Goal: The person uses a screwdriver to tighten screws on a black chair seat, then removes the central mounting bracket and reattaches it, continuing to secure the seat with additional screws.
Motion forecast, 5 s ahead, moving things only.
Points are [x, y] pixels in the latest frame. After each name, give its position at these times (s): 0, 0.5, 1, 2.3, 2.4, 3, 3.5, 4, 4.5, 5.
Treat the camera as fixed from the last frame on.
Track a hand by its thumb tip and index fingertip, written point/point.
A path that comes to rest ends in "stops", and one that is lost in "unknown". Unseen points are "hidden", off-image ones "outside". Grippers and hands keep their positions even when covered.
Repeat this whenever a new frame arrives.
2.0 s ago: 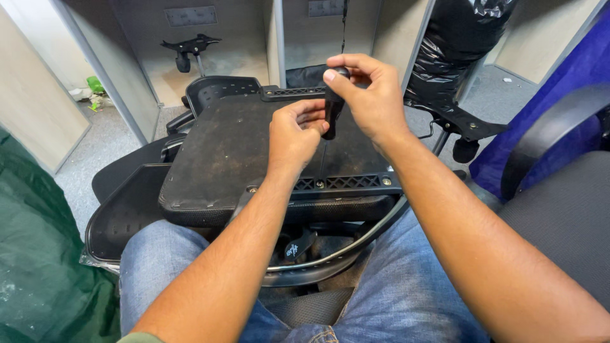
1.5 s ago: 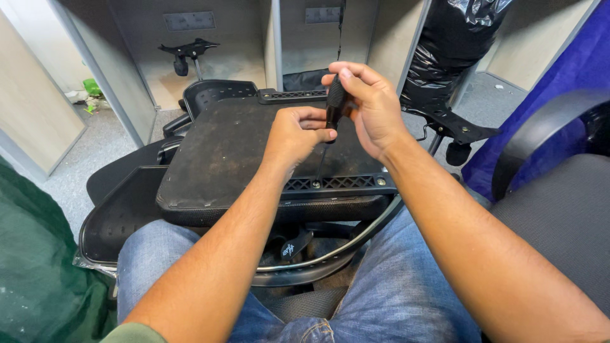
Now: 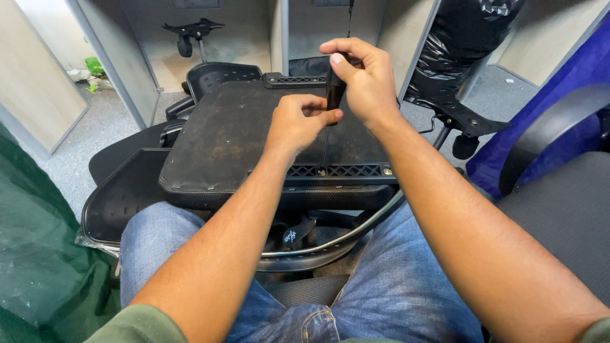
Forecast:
black-handled screwdriver: [334, 100] [331, 104] [326, 102] [321, 109] [326, 110] [339, 115] [340, 113] [317, 107] [299, 106] [308, 111]
left hand: [339, 116]/[330, 108] [333, 123]/[323, 107] [337, 124]/[314, 114] [336, 139]/[318, 124] [333, 141]/[331, 123] [319, 185]/[323, 164] [322, 179]/[320, 169] [327, 169]/[319, 170] [329, 164]/[322, 160] [323, 166]/[322, 165]
right hand: [331, 58]/[323, 48] [321, 64]/[321, 45] [316, 69]/[315, 48] [322, 59]/[307, 56] [334, 56]/[314, 54] [360, 63]/[348, 57] [361, 58]/[349, 55] [324, 52]/[305, 51] [283, 67]/[277, 54] [297, 70]/[293, 60]

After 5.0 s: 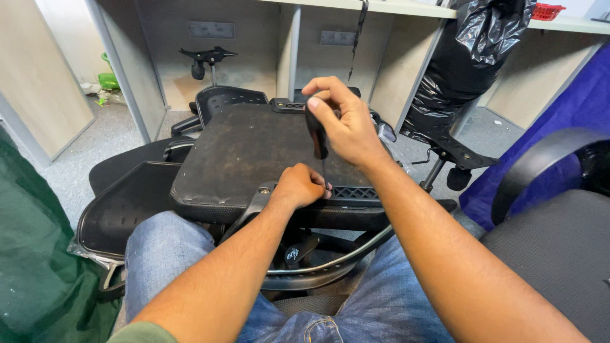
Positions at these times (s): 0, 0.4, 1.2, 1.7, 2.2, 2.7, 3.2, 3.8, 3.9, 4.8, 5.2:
black-handled screwdriver: [318, 140] [334, 137] [373, 131] [364, 141] [361, 144] [366, 141] [370, 135] [347, 133] [345, 132] [325, 137] [325, 140]
right hand: [312, 104]/[308, 96] [330, 98]/[328, 89] [371, 94]/[378, 75] [356, 110]/[362, 91] [352, 113]/[357, 92] [358, 109]/[362, 90] [365, 105]/[371, 84] [340, 99]/[346, 78] [339, 98]/[346, 77] [311, 111]/[315, 86] [315, 112]/[306, 91]

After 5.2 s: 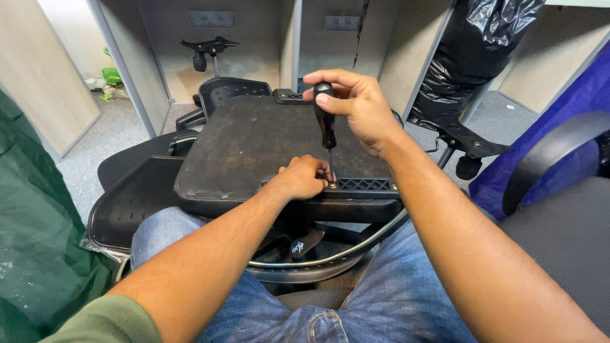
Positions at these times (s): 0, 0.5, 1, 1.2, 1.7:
black-handled screwdriver: [328, 130] [334, 130] [337, 129] stops
right hand: [317, 101]/[308, 79] [342, 77]/[326, 73] [347, 74]/[332, 78] [360, 70]/[340, 81] [361, 68]/[341, 79]

